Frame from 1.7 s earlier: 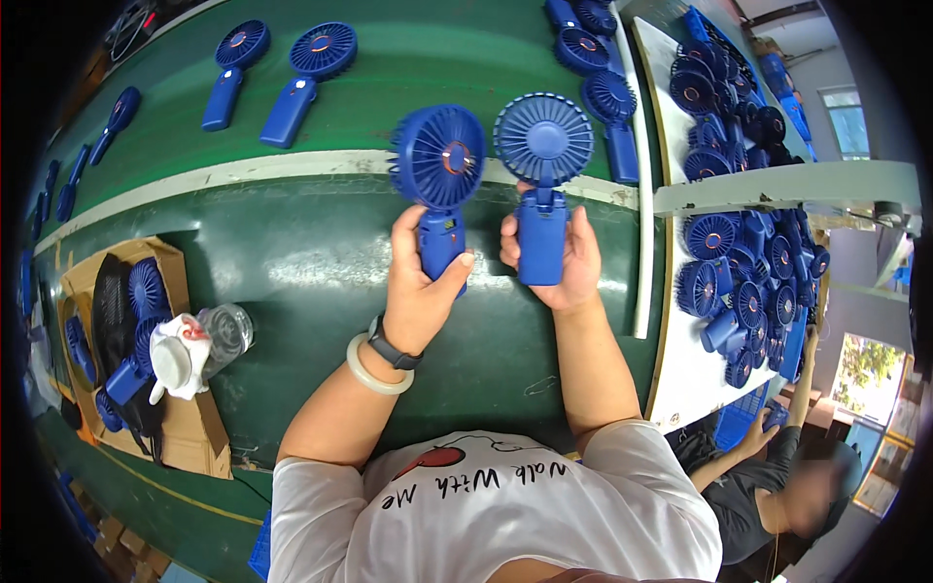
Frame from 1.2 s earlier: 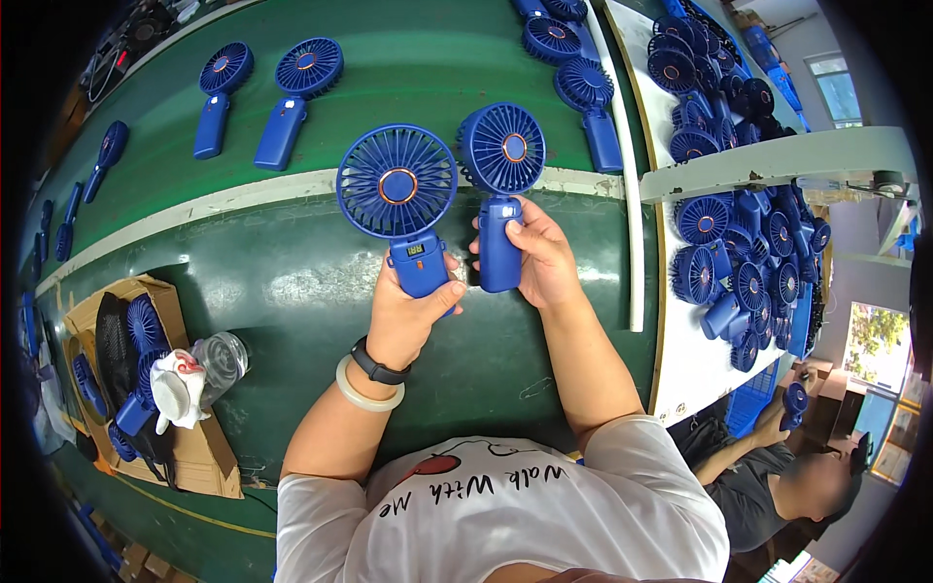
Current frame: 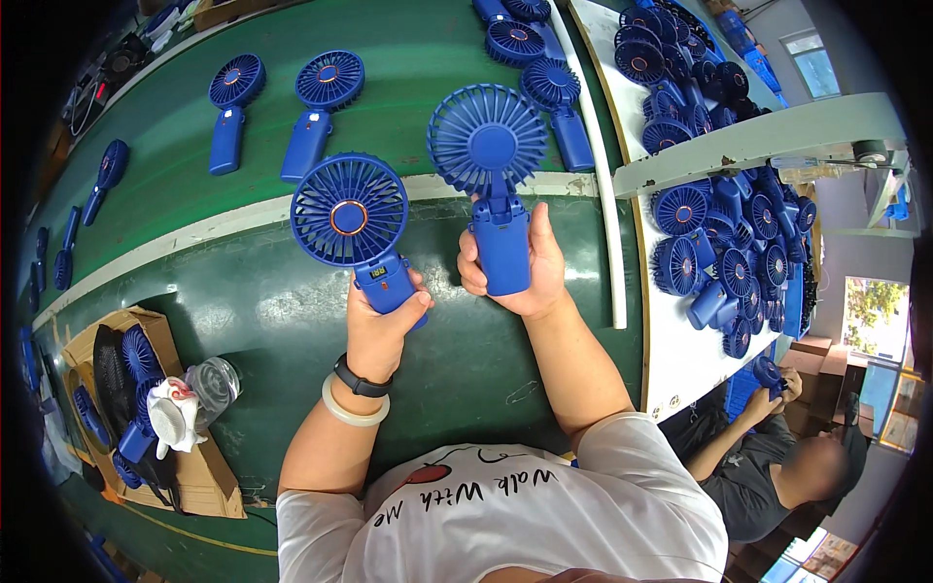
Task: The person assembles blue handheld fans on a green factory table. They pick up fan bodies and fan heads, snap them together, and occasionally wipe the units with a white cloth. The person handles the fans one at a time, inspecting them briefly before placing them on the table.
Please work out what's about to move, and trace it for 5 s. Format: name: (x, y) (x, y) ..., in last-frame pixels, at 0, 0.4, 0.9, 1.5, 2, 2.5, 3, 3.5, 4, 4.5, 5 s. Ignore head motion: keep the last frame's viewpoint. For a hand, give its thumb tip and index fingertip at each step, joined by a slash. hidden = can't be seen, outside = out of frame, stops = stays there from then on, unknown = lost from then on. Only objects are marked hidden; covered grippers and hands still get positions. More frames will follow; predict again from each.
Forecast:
blue handheld fan: (364, 240) (376, 231) (402, 229) (400, 228) (352, 233) (349, 236) (346, 240) (352, 244) (347, 244) stops
blue handheld fan: (494, 182) (465, 171) outside outside hidden hidden hidden hidden hidden hidden hidden
blue handheld fan: (321, 108) (321, 108) (321, 108) (401, 95) (483, 164) (486, 171) (475, 181) (428, 193) (381, 198) (385, 212) (389, 209)
blue handheld fan: (233, 108) (233, 108) (233, 108) (233, 108) (233, 108) (233, 108) (233, 108) (233, 108) (399, 68) (477, 148) (471, 184)
right hand: (553, 203)/(472, 209) (484, 220)/(455, 196) (407, 57)/(412, 26) (446, 145)/(463, 108) (532, 195)/(466, 187) (513, 210)/(473, 196) (466, 224)/(462, 193) (440, 256)/(437, 209) (392, 129)/(386, 104) (500, 222)/(476, 171) (467, 226)/(461, 200)

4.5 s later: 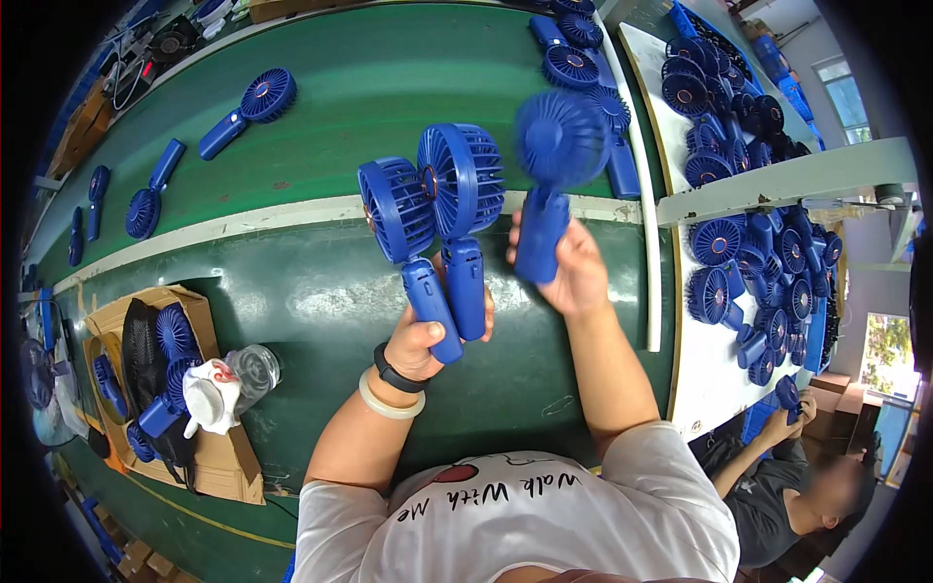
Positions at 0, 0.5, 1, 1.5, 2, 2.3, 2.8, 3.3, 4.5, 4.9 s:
blue handheld fan: (410, 255) (407, 255) (400, 263) (403, 264) (392, 272) (393, 270) (492, 279) (503, 199) (717, 357) (709, 341)
blue handheld fan: (462, 226) (455, 223) (440, 219) (447, 222) (434, 238) (435, 235) (481, 201) (543, 205) (737, 329) hidden
blue handheld fan: (554, 178) (527, 208) (532, 204) (532, 205) (470, 219) (465, 217) (417, 178) (573, 233) (752, 325) hidden
left hand: (439, 329)/(465, 254) (444, 326)/(457, 259) (467, 323)/(450, 257) (468, 329)/(456, 256) (440, 341)/(472, 259) (444, 338)/(473, 260) (501, 352)/(477, 277) (481, 309)/(479, 283) (500, 295)/(501, 278) (526, 345)/(530, 332)
right hand: (556, 244)/(534, 193) (522, 244)/(516, 219) (526, 239)/(521, 213) (524, 240)/(523, 211) (483, 328)/(494, 229) (482, 331)/(492, 224) (497, 331)/(480, 240) (612, 248)/(516, 218) (716, 361)/(745, 349) (724, 350)/(743, 334)

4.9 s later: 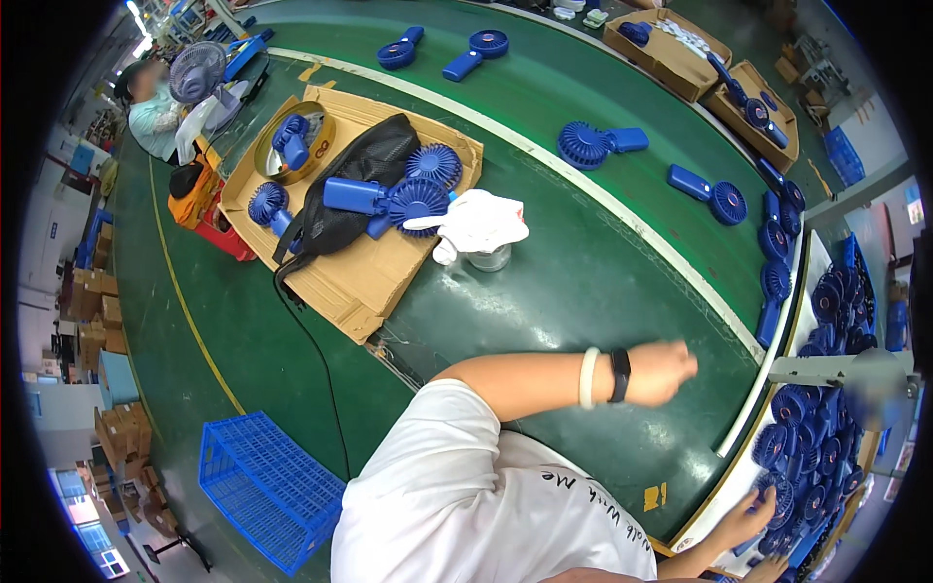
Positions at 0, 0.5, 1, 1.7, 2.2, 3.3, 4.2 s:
blue handheld fan: (391, 203) (395, 201) (422, 108) (656, 219) (632, 200) (575, 275) (575, 275)
blue handheld fan: (429, 172) (429, 172) (429, 172) (429, 172) (429, 172) (428, 179) (571, 200)
clear bottle with white cloth: (481, 232) (481, 232) (575, 277) (724, 314) (662, 347) (657, 358) (649, 341)
left hand: (673, 384)/(682, 377) (362, 188)/(370, 175) (408, 160)/(406, 127) (636, 275)/(635, 220) (598, 237)/(626, 223) (407, 198)/(399, 193) (518, 230)/(564, 214)
right hand: (757, 493)/(775, 489) (546, 309)/(576, 246) (551, 307)/(563, 253) (682, 303)/(698, 280) (635, 367)/(661, 332) (642, 386)/(667, 342) (614, 373)/(643, 318)

